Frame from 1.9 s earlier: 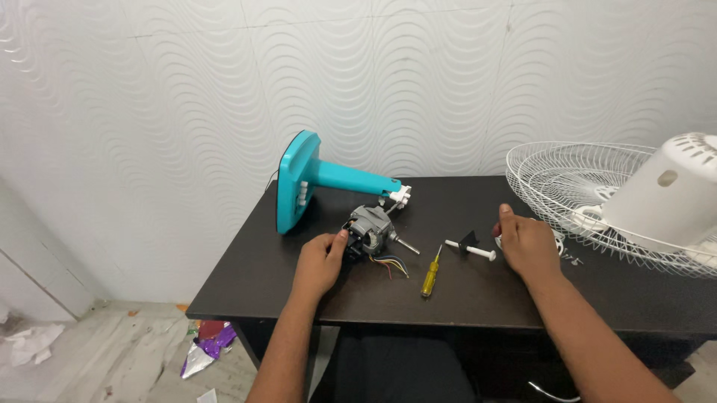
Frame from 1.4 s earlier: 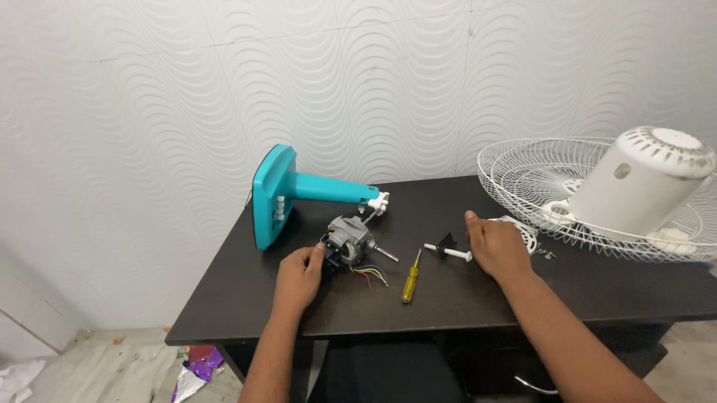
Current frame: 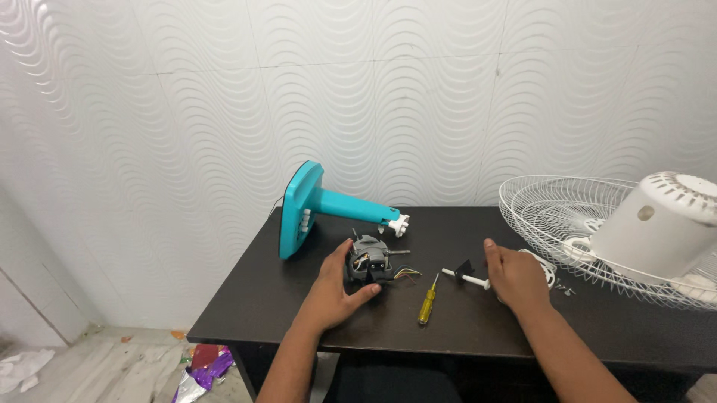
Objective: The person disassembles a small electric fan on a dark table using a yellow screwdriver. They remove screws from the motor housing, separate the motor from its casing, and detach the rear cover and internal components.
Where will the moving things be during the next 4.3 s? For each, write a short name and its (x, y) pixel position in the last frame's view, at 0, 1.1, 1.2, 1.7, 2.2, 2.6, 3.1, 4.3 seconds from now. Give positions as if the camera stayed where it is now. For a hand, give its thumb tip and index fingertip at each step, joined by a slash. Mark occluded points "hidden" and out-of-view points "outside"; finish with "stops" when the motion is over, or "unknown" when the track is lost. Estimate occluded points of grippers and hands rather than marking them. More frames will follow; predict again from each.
grey metal fan motor: (369, 259) (358, 268) (357, 261) (350, 255) (359, 267) (356, 268) (351, 274) (356, 265)
yellow screwdriver: (428, 301) (424, 299) (427, 296) (425, 301) (425, 302) (425, 294) (425, 286) (409, 288)
left hand: (378, 288)/(346, 240) (371, 293)/(343, 245) (367, 289)/(340, 247) (350, 270)/(328, 239) (339, 264)/(336, 251) (334, 264)/(338, 249) (329, 264)/(337, 252) (338, 264)/(338, 251)
right hand: (489, 242)/(489, 266) (412, 296)/(427, 263) (418, 298)/(430, 270) (424, 290)/(422, 281) (421, 294)/(425, 285) (415, 295)/(424, 275) (420, 292)/(427, 267) (407, 292)/(410, 282)

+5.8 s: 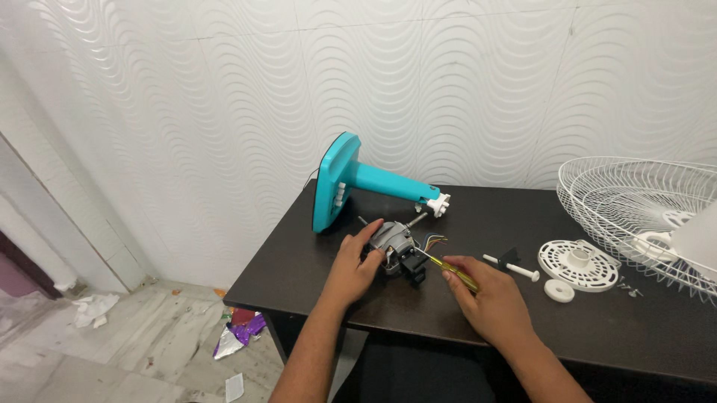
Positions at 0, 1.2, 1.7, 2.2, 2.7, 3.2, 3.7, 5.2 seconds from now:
left hand: (378, 253)/(377, 222) (397, 264)/(380, 224) (392, 266)/(377, 226) (391, 265)/(376, 226) (392, 267)/(376, 225) (391, 264)/(375, 221) (393, 267)/(379, 225) (392, 270)/(377, 228)
right hand: (445, 274)/(446, 260) (446, 276)/(445, 263) (447, 275)/(444, 262) (452, 291)/(434, 282) (444, 281)/(452, 272) (450, 274)/(450, 261) (451, 282)/(452, 267) (451, 273)/(453, 271)

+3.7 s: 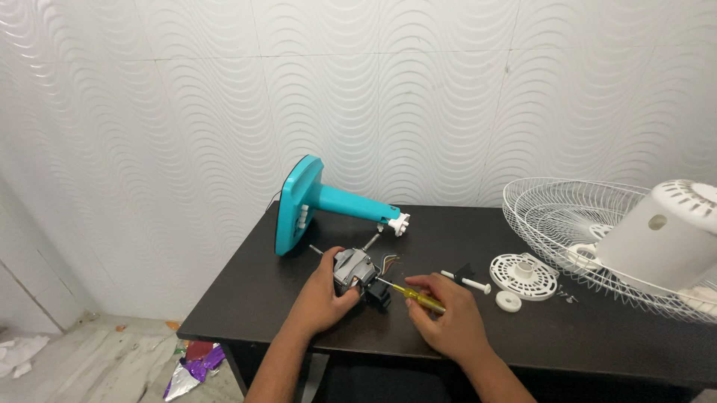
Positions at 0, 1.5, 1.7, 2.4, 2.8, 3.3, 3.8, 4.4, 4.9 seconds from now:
yellow screwdriver: (413, 296) (415, 295) (415, 295) (418, 299) (417, 300) (419, 300) (428, 289) (413, 288) (402, 288)
right hand: (411, 300)/(411, 285) (411, 291)/(413, 289) (408, 298)/(411, 287) (412, 294)/(413, 290) (406, 304)/(408, 288) (411, 300)/(408, 287) (418, 288)/(415, 279) (393, 280)/(394, 276) (378, 282)/(385, 281)

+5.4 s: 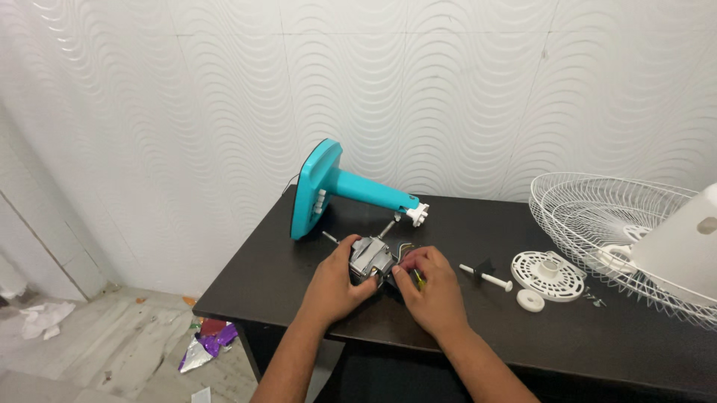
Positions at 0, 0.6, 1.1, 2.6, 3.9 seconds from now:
small metal screw: hidden (392, 277) (393, 275) (396, 271) (449, 285)
right hand: (395, 271)/(404, 272) (397, 273)/(404, 272) (397, 273)/(404, 274) (399, 272)/(406, 272) (440, 284)/(449, 277)

